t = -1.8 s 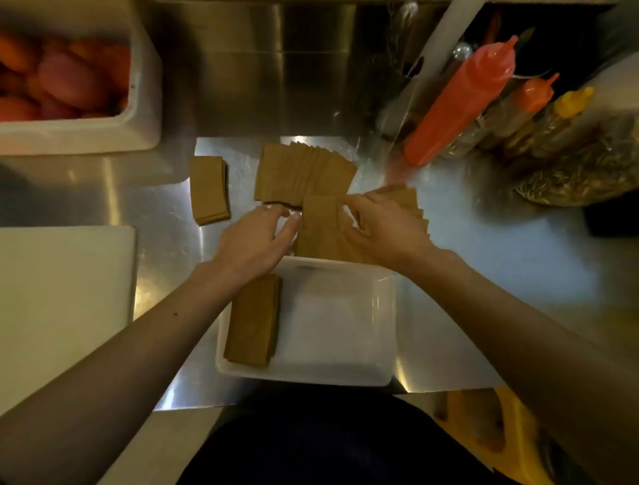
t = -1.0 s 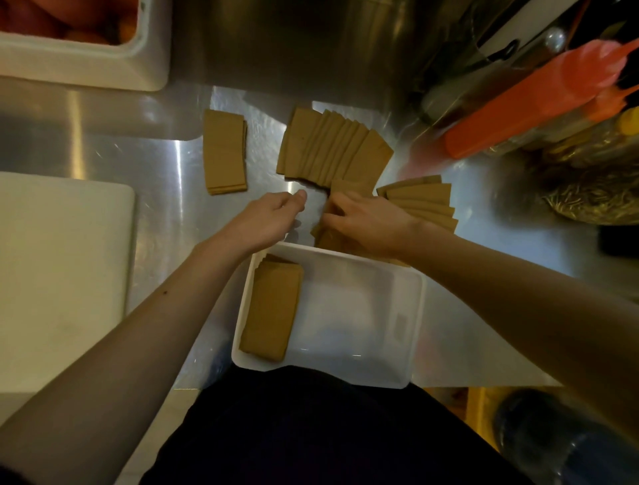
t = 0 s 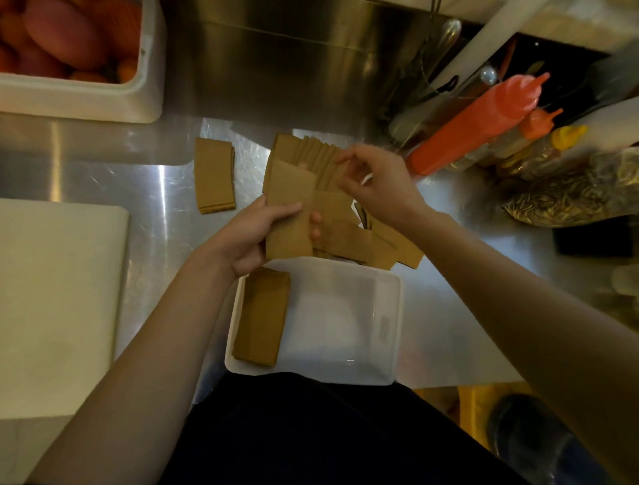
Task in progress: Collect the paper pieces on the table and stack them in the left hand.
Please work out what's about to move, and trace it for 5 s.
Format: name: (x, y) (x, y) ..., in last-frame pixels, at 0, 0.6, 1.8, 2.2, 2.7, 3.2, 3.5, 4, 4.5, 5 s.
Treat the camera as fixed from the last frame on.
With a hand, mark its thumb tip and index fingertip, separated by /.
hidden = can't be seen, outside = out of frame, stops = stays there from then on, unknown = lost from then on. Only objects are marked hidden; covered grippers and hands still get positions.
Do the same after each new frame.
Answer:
stack of brown paper sleeves: (290, 210) (250, 237) (251, 237) (280, 250) (278, 269) (237, 260) (232, 254) (237, 244) (239, 244) (275, 256)
brown paper sleeves: (334, 210) (323, 224) (342, 207) (337, 237) (287, 256) hidden hidden hidden hidden hidden
brown paper sleeves: hidden hidden (309, 234) (314, 229) (319, 225) (322, 222) (320, 222) (343, 219) (331, 226) (376, 233)
left hand: (303, 205)/(311, 184) (254, 208)/(263, 185) (254, 205)/(270, 190) (276, 201)/(306, 202) (287, 223)/(317, 223) (227, 210)/(256, 194) (231, 214)/(251, 198) (246, 215)/(262, 190) (254, 210)/(265, 188) (275, 207)/(297, 201)
right hand: (339, 179)/(335, 161) (332, 243)/(313, 221) (351, 202)/(351, 187) (350, 214)/(343, 187) (292, 241)/(300, 194) (331, 219)/(346, 192) (316, 225)/(339, 196) (349, 205)/(368, 190) (340, 215)/(354, 199) (388, 223)/(393, 204)

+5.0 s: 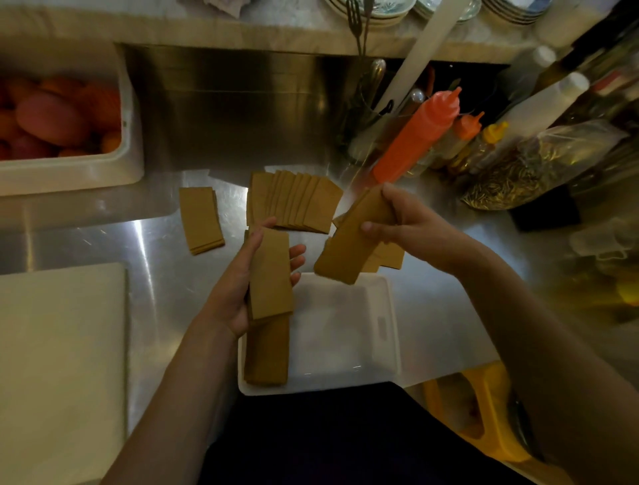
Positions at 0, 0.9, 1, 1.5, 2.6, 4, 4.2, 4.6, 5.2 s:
stack of brown paper sleeves: (270, 274) (431, 345) (428, 358) (379, 342) (377, 299) (379, 295) (380, 289) stops
brown paper sleeves: (370, 263) (370, 263) (370, 263) (357, 259) (380, 289) hidden hidden hidden hidden
brown paper sleeves: (390, 255) (390, 255) (390, 255) (390, 255) (390, 255) (373, 252) (381, 251) (377, 253) (401, 250)
left hand: (263, 230)/(280, 223) (409, 306)/(418, 294) (395, 315)/(425, 305) (341, 305)/(366, 292) (354, 268)/(350, 247) (347, 257)/(360, 247) (351, 250)/(365, 241) stops
right hand: (361, 224)/(362, 208) (445, 291)/(433, 259) (446, 275)/(438, 246) (379, 253)/(382, 256) (393, 285)/(381, 277) (384, 244)/(401, 243) (394, 244)/(410, 241) (392, 247)/(405, 245) (414, 242)/(416, 237)

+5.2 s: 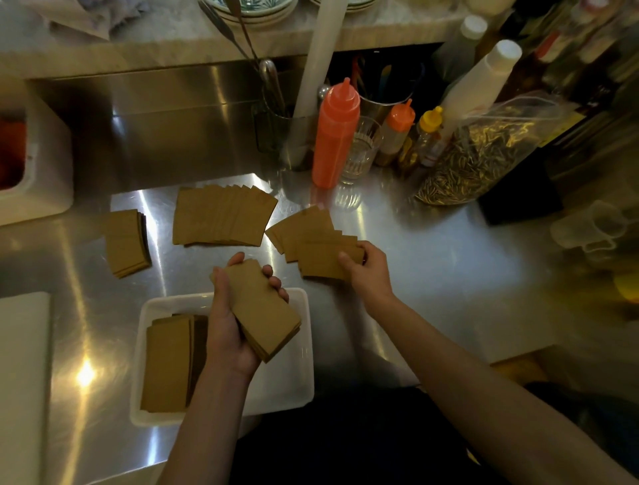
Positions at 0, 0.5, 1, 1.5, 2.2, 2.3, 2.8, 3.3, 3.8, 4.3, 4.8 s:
stack of brown paper sleeves: (263, 309) (293, 308) (335, 343) (352, 349) (254, 302) (247, 297) (233, 288) (220, 282) (232, 256) (226, 259) (230, 261)
brown paper sleeves: (329, 258) (364, 263) (359, 329) hidden hidden hidden hidden hidden hidden hidden hidden
brown paper sleeves: (304, 231) (304, 231) (304, 231) (304, 231) (311, 241) (312, 240) (314, 243) (314, 242) (311, 232) stops
left hand: (225, 266)/(251, 256) (274, 255)/(304, 259) (331, 297)/(357, 298) (341, 303)/(348, 285) (232, 248)/(279, 249) (225, 238)/(271, 244) (212, 224)/(262, 235) (199, 226)/(248, 232) (210, 194)/(262, 207) (206, 199)/(249, 210) (213, 201)/(249, 208)
right hand: (341, 249)/(348, 243) (375, 256)/(368, 235) (345, 304)/(331, 259) (373, 281)/(371, 250) (327, 238)/(349, 243) (324, 239)/(347, 246) (327, 247)/(348, 249) (313, 249)/(347, 249) (303, 230)/(326, 220) (303, 234)/(332, 226) (311, 236)/(324, 226)

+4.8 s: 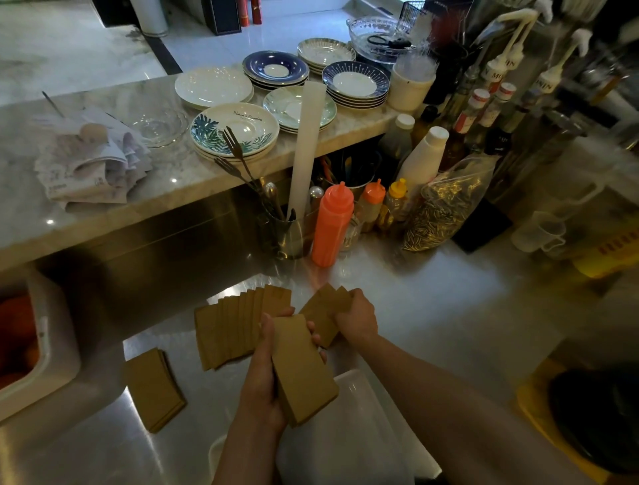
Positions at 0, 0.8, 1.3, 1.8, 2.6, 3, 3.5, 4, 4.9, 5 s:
stack of brown paper sleeves: (303, 369) (289, 380) (308, 407) (301, 416) (294, 439) (322, 424) (324, 460) (285, 465) outside outside
brown paper sleeves: (330, 313) (360, 321) (321, 385) hidden hidden hidden hidden hidden hidden hidden
brown paper sleeves: hidden (317, 323) (317, 323) (317, 323) (316, 315) (318, 318) (287, 319) (291, 316) outside outside
left hand: (273, 317)/(299, 311) (260, 330)/(291, 323) (291, 353)/(322, 346) (277, 372)/(302, 350) (248, 408)/(266, 379) (271, 390)/(285, 370) (263, 438)/(278, 408) (218, 443)/(244, 413) outside/(190, 406) (138, 482)/(192, 395)
right hand: (337, 314)/(344, 300) (361, 303)/(357, 277) (311, 361)/(306, 321) (317, 343)/(315, 329) (321, 299)/(338, 286) (315, 309)/(316, 287) (281, 313)/(282, 294) (291, 306)/(286, 286) (219, 455)/(196, 422) (204, 460)/(176, 423)

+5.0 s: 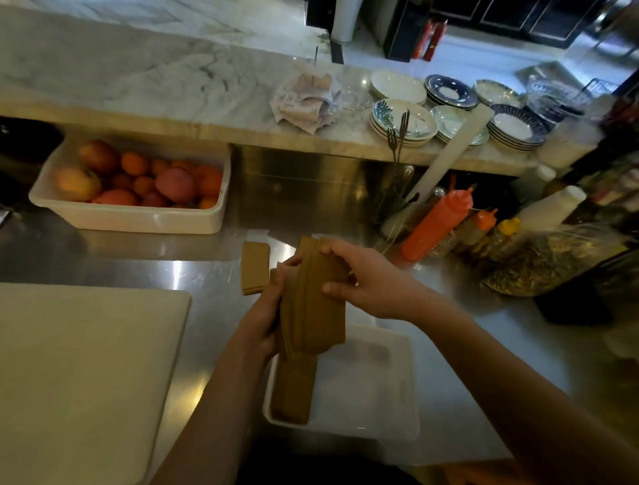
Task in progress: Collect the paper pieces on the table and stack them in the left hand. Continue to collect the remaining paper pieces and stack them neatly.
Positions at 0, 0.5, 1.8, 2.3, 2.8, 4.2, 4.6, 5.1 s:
stack of brown paper sleeves: (294, 312) (307, 313) (278, 291) (278, 286) (279, 284) (276, 290) (281, 294) (283, 291)
brown paper sleeves: hidden hidden (349, 267) (343, 266) (348, 273) (352, 272) (358, 273) (362, 255)
left hand: (294, 265)/(313, 260) (293, 281)/(323, 275) (263, 248)/(296, 261) (260, 241)/(283, 255) (260, 238)/(283, 253) (259, 243)/(280, 259) (263, 247)/(282, 261) (267, 247)/(290, 254)
right hand: (320, 286)/(314, 257) (304, 285)/(301, 254) (349, 266)/(360, 255) (344, 265)/(359, 249) (345, 273)/(366, 254) (356, 269)/(364, 251) (369, 264)/(369, 246) (373, 242)/(365, 223)

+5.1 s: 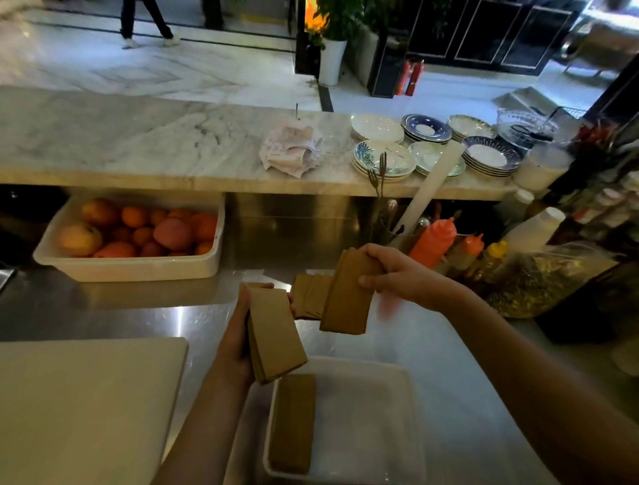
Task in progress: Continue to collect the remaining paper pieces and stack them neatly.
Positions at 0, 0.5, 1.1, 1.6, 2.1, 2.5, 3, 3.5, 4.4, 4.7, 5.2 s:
stack of brown paper sleeves: (276, 333) (297, 323) (307, 331) (305, 342) (291, 350) (274, 344) (268, 329) (260, 319) (257, 320) (262, 327) (262, 342)
brown paper sleeves: (349, 292) (325, 303) (315, 320) (309, 334) (293, 339) hidden hidden hidden hidden hidden hidden
brown paper sleeves: hidden hidden hidden hidden hidden (334, 298) (334, 298) (334, 301) (327, 302) (325, 301) (292, 316)
left hand: (256, 292)/(283, 293) (288, 263)/(316, 268) (279, 284)/(316, 284) (288, 312)/(300, 279) (279, 300)/(305, 298) (247, 320)/(282, 304) (239, 296)/(271, 294) (234, 291)/(253, 285) (230, 295)/(248, 289) (236, 293)/(257, 290) (238, 309)/(268, 303)
right hand: (358, 279)/(350, 260) (331, 281)/(318, 251) (311, 298)/(295, 256) (301, 309)/(302, 298) (285, 336)/(289, 316) (349, 293)/(349, 279) (342, 302)/(357, 283) (327, 302)/(352, 284) (323, 302)/(339, 285) (330, 294)/(336, 274) (296, 299)/(274, 275)

